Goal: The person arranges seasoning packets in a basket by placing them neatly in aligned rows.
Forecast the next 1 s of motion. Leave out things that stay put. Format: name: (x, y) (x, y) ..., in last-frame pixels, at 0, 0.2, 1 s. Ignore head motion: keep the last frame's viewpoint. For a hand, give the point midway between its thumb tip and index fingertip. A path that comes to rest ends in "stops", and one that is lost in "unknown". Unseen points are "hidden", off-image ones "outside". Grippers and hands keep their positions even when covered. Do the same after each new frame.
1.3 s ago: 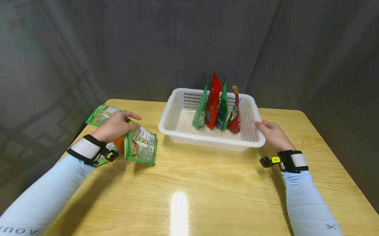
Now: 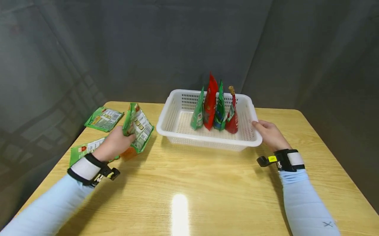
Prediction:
green printed seasoning packet: (138, 127) (130, 112) hidden
left hand: (135, 135) (127, 123) unknown

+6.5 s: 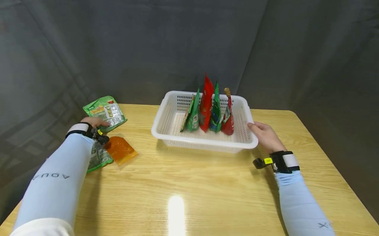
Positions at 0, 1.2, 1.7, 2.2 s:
green and yellow seasoning packet: (105, 113) (122, 110) (122, 98) hidden
left hand: (103, 123) (121, 112) (122, 100) unknown

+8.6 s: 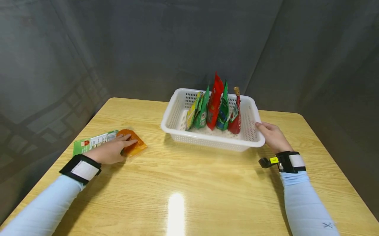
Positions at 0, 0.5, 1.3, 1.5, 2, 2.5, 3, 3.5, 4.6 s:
clear packet of orange sauce: (133, 143) (137, 141) (143, 139) (145, 138) (142, 127) (128, 122) (121, 119) (128, 109) hidden
left hand: (131, 150) (137, 146) (143, 145) (142, 143) (138, 133) (126, 124) (120, 123) (129, 113) unknown

